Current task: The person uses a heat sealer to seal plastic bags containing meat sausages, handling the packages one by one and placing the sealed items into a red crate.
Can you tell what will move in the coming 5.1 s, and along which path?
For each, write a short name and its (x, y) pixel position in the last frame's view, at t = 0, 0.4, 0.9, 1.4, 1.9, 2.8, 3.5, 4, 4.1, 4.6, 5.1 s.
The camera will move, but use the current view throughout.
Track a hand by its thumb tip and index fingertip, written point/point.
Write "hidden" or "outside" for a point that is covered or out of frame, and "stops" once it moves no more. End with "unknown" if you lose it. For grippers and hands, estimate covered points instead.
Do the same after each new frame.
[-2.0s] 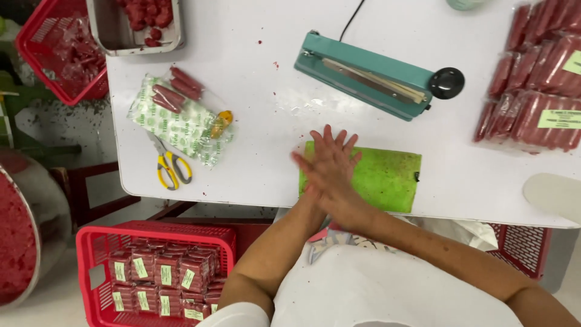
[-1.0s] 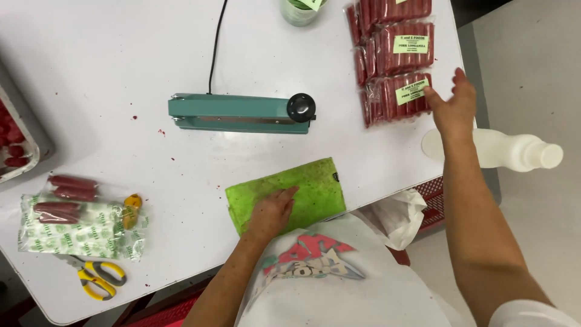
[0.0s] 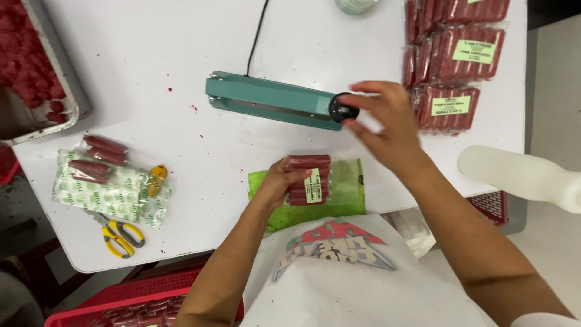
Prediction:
labeled sausage pack: (307, 180) (274, 119) (274, 124) (271, 127) (270, 127) (268, 122) (277, 202) (213, 180) stops
labeled sausage pack: (448, 108) (448, 108) (448, 108) (448, 108) (448, 108) (448, 108) (448, 108) (447, 108) (444, 110) (335, 194) (311, 165)
left hand: (314, 175)/(307, 162) (256, 125)/(262, 116) (255, 125)/(260, 118) (256, 128)/(259, 117) (256, 131)/(259, 119) (259, 133)/(259, 120) (264, 197)/(269, 187) (214, 175)/(181, 160) (259, 178)/(237, 160) (325, 164)/(332, 159) (296, 155)/(302, 152)
right hand: (341, 123)/(341, 98) (291, 98)/(294, 97) (319, 87)/(318, 94) (319, 92)/(316, 96) (317, 93)/(316, 95) (315, 95)/(315, 96) (295, 217)/(291, 181) (454, 108)/(502, 93) (452, 109)/(501, 92) (369, 184)/(364, 152) (361, 105)/(377, 73)

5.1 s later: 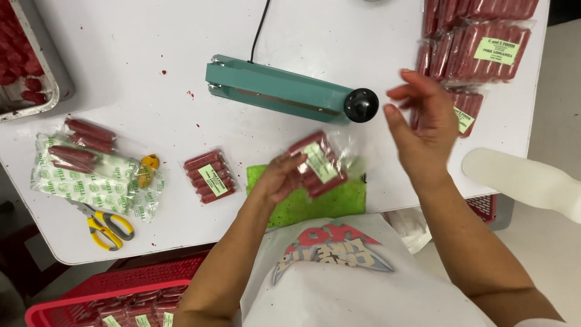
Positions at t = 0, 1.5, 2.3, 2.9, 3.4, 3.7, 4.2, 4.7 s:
teal heat sealer: (285, 89) (275, 83) (278, 91) (287, 93) (287, 93) (287, 93) (287, 93) (278, 92)
labeled sausage pack: (318, 163) (278, 117) (278, 116) (223, 207) (209, 178) stops
labeled sausage pack: (463, 114) (463, 114) (463, 114) (463, 114) (454, 112) (448, 119) (351, 184) (318, 158)
left hand: (303, 152)/(309, 149) (262, 124)/(267, 110) (271, 122)/(267, 109) (204, 200)/(216, 182) (200, 176)/(161, 172) (283, 182)/(275, 168) (334, 162)/(342, 158) (305, 150)/(307, 142)
right hand: (383, 105)/(405, 71) (334, 89)/(325, 89) (326, 93)/(324, 86) (297, 233)/(285, 214) (455, 107)/(502, 100) (452, 121)/(493, 111) (404, 208)/(379, 184) (324, 110)/(325, 92)

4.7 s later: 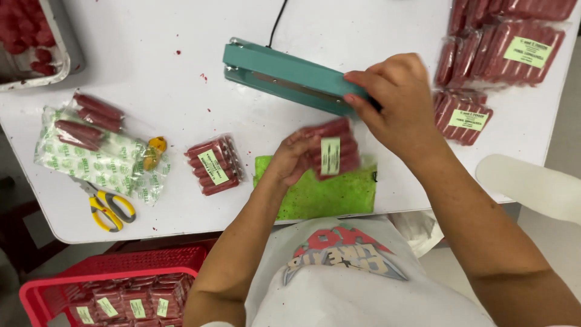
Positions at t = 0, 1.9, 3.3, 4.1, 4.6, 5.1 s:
teal heat sealer: (295, 78) (317, 60) (272, 117) stops
labeled sausage pack: (214, 165) (214, 165) (214, 165) (216, 159) (158, 309) (159, 310)
labeled sausage pack: (330, 150) (312, 103) (254, 199) (207, 216) (179, 226) (179, 226)
left hand: (319, 141)/(320, 133) (297, 99)/(309, 87) (259, 190)/(257, 169) (206, 152)/(166, 148) (173, 319)/(166, 313) (157, 306)/(161, 298)
right hand: (346, 96)/(349, 77) (379, 74)/(382, 77) (281, 194)/(275, 156) (310, 217)/(301, 200) (255, 230)/(248, 218) (272, 255)/(268, 238)

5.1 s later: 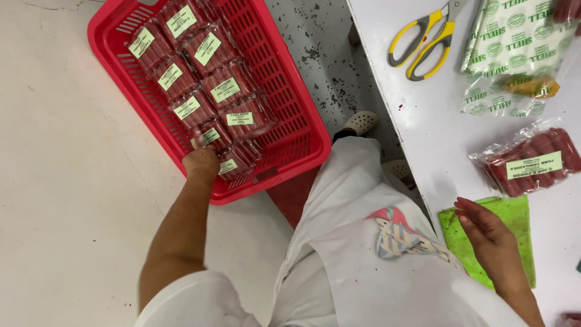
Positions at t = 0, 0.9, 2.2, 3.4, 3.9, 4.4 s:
labeled sausage pack: hidden (575, 232) (518, 187) (563, 128) (559, 128) (555, 128)
left hand: (208, 160)/(210, 155) (395, 204)/(394, 196) (509, 176)/(498, 166) (540, 119)/(530, 108) stops
right hand: (463, 219)/(461, 202) (567, 232)/outside outside outside outside outside

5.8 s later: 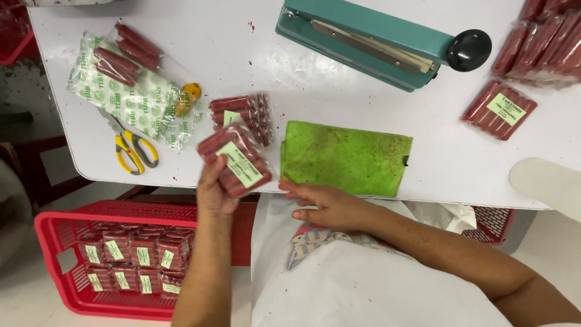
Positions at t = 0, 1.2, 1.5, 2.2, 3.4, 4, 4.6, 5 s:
teal heat sealer: (372, 41) (372, 41) (372, 41) (354, 30) (352, 28) (349, 35) (364, 38) (364, 38)
labeled sausage pack: (236, 161) (240, 120) stops
labeled sausage pack: (500, 110) (408, 156) (367, 139) (356, 70) (351, 74) (353, 71) (296, 153) (218, 152)
left hand: (224, 153)/(231, 139) (401, 139)/(407, 128) (370, 126)/(368, 113) (337, 66)/(338, 55) (335, 69)/(338, 59) (346, 71)/(347, 58) (285, 148)/(288, 126) (208, 142)/(205, 130)
right hand: (295, 215)/(280, 185) (411, 180)/(430, 157) (492, 109)/(516, 97) (424, 40)/(419, 38) (422, 40)/(414, 45) (423, 41)/(412, 45) (314, 168)/(321, 115) (270, 201)/(264, 176)

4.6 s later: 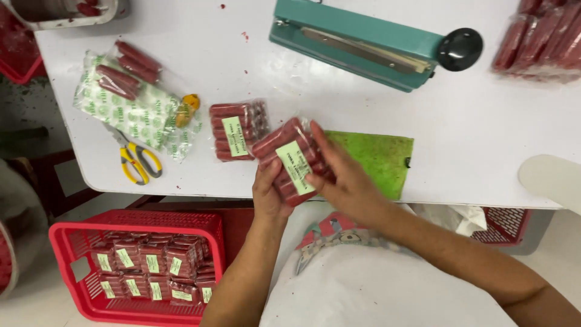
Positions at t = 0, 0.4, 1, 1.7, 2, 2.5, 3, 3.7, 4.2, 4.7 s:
labeled sausage pack: (292, 162) (215, 163) (243, 140) (147, 278) (191, 275) (198, 273) (208, 269) hidden hidden hidden
labeled sausage pack: (565, 41) (565, 41) (565, 41) (565, 41) (565, 41) (565, 41) (565, 41) (565, 41) outside (496, 105)
left hand: (279, 158)/(282, 135) (206, 153)/(203, 142) (241, 124)/(238, 105) (145, 289)/(134, 264) (187, 281)/(185, 259) (207, 253)/(192, 243) (215, 242)/(216, 241) (209, 257)/(200, 258) (244, 232)/(239, 233) (407, 157)/(407, 138)
right hand: (308, 177)/(312, 124) (267, 210)/(261, 184) (220, 129)/(234, 132) (139, 295)/(146, 244) (202, 280)/(201, 257) (200, 240)/(201, 226) (211, 229)/(210, 215) (254, 213)/(250, 198) outside (515, 99)/(547, 94)

